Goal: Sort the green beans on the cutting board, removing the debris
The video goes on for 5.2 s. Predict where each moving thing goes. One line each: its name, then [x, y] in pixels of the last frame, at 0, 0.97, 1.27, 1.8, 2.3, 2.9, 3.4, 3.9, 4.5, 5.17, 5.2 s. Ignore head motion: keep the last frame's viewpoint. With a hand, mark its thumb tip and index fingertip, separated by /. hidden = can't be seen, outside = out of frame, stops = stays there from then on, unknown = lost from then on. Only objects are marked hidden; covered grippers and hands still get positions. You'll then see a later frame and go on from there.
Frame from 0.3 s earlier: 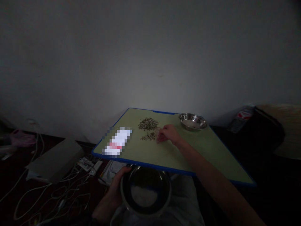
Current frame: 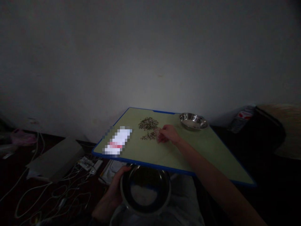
clear pink plastic protractor: [159, 134] [155, 135] [153, 135] [152, 137] [151, 138] [150, 140] [154, 140] [159, 140] [155, 142] [152, 142] [152, 142]
right hand: [158, 131]/[160, 133] [155, 133]/[156, 134] [155, 131]/[153, 132] [153, 135]/[151, 134] [153, 135]/[150, 135] [152, 137]/[150, 137] [156, 136]/[153, 137] [160, 135]/[159, 138] [157, 138]/[155, 140] [155, 139]/[153, 141] [154, 139]/[153, 142]

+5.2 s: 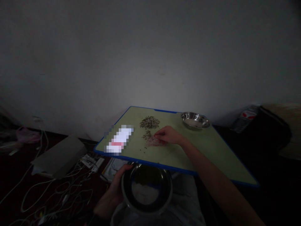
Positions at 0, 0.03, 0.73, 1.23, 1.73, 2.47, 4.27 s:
clear pink plastic protractor: [154, 141] [154, 141] [149, 148] [162, 155] [171, 151] [160, 150] [158, 145]
left hand: [134, 167]/[138, 168] [134, 167]/[138, 168] [133, 166]/[136, 168] [133, 166]/[135, 169] [134, 168]/[137, 169] [132, 167]/[135, 170] [131, 168]/[131, 169]
right hand: [156, 138]/[155, 140] [156, 138]/[154, 140] [151, 144]/[150, 146] [162, 154]/[165, 154] [171, 149]/[174, 149] [162, 148]/[165, 149] [159, 142]/[160, 143]

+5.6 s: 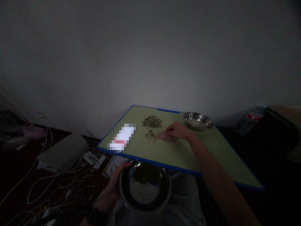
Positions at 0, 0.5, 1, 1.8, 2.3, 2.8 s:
clear pink plastic protractor: [165, 136] [163, 139] [160, 138] [154, 142] stops
right hand: [168, 133]/[165, 134] [164, 135]/[162, 137] [160, 134]/[159, 135] [156, 137]/[154, 138] stops

